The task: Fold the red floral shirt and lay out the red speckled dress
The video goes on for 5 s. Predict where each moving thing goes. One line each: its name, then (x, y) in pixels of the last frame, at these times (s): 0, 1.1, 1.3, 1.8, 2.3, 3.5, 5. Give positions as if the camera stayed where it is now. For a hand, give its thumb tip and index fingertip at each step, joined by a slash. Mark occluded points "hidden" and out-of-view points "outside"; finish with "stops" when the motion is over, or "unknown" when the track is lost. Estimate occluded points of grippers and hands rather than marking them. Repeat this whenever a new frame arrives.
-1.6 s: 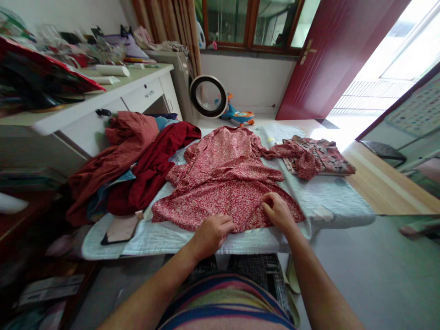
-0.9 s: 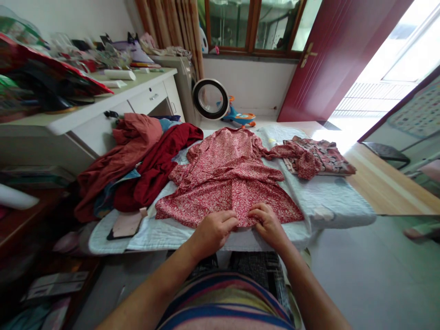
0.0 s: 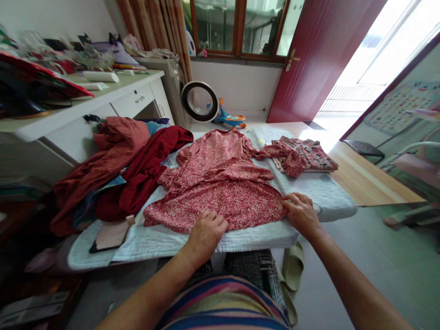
left hand: (224, 228)/(224, 230) (161, 208)/(161, 196) (163, 208)/(165, 198) (181, 192)/(185, 186) (200, 178)/(204, 176) (169, 200)/(171, 198) (177, 217)/(178, 217)
right hand: (287, 208)/(281, 207) (231, 211)/(228, 204) (218, 216)/(216, 206) (245, 181)/(243, 181) (250, 169)/(251, 165) (270, 211)/(267, 212) (281, 209)/(270, 200)

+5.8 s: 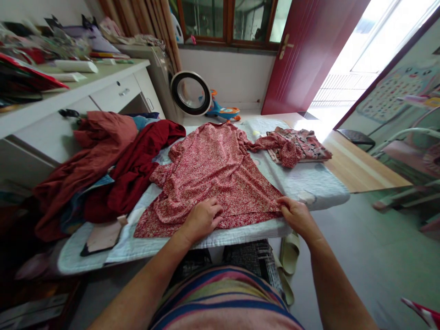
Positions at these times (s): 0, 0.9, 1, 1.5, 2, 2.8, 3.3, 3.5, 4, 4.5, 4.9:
left hand: (222, 217)/(222, 217) (223, 228)/(226, 229) (224, 228)/(226, 229) (224, 228)/(230, 229) (226, 230)/(232, 230) (227, 227)/(230, 228) (226, 227)/(229, 230) (225, 228)/(229, 231) (222, 228)/(225, 228) (159, 205)/(163, 203) (152, 210)/(151, 211)
right hand: (282, 206)/(275, 205) (290, 209)/(290, 210) (293, 208)/(293, 209) (294, 208)/(291, 210) (294, 209)/(296, 208) (256, 218)/(252, 218) (257, 220)/(255, 225) (265, 215)/(261, 218) (237, 204)/(232, 205) (214, 211)/(212, 199) (215, 210)/(212, 199)

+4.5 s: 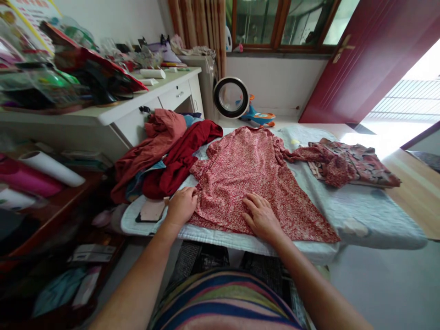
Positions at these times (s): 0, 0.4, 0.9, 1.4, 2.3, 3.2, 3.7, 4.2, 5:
left hand: (195, 195)/(198, 194) (190, 198)/(189, 199) (190, 195)/(188, 191) (183, 195)/(186, 190) (199, 217)/(208, 218) (229, 233)/(233, 229) (224, 232)/(226, 234) (184, 208)/(189, 207) (203, 165)/(204, 163)
right hand: (243, 213)/(242, 201) (243, 213)/(242, 201) (243, 213)/(242, 201) (243, 213)/(242, 201) (243, 213)/(242, 201) (244, 213)/(241, 201) (237, 229)/(240, 203) (237, 230)/(240, 203) (240, 222)/(240, 204)

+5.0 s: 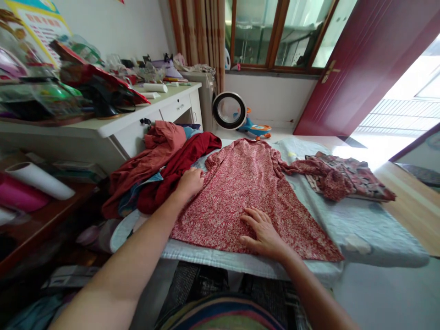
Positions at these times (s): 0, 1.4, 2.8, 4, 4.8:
red speckled long-sleeved dress: (241, 190) (243, 182) (244, 180) (242, 181) (246, 180)
left hand: (202, 178)/(203, 176) (214, 170)/(215, 159) (211, 153)/(211, 157) (219, 165)/(220, 167) (248, 163)/(247, 161)
right hand: (240, 239)/(240, 219) (234, 187)/(235, 178) (233, 187)/(235, 178) (233, 187)/(235, 178) (257, 169)/(254, 168)

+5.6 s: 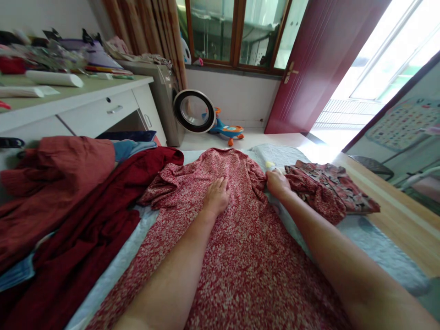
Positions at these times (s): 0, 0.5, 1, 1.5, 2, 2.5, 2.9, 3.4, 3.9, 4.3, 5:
right hand: (270, 178)/(265, 179) (272, 176)/(272, 174) (268, 180)/(265, 171) (271, 181)/(272, 177) (277, 207)/(273, 205) (281, 210)/(278, 209) (275, 243)/(272, 226) (276, 270)/(273, 245) (306, 256)/(298, 251) (309, 253)/(303, 251) (279, 281)/(278, 251)

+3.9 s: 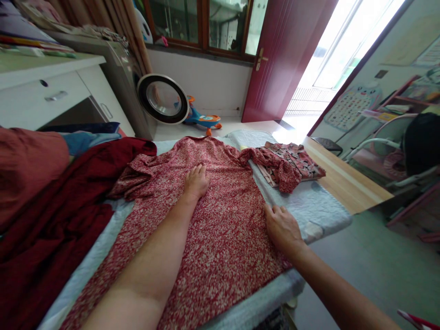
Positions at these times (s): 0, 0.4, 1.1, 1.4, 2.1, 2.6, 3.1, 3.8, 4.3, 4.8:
red speckled long-sleeved dress: (199, 198) (199, 197) (198, 198) (199, 196) (198, 192) (199, 190) stops
right hand: (272, 215)/(266, 214) (274, 213)/(270, 213) (252, 238)/(250, 217) (239, 208)/(238, 200) (221, 169)/(221, 170) (232, 144)/(231, 147) (234, 142)/(234, 142) (245, 148)/(244, 146) (220, 151)/(219, 147) (223, 145)/(222, 145)

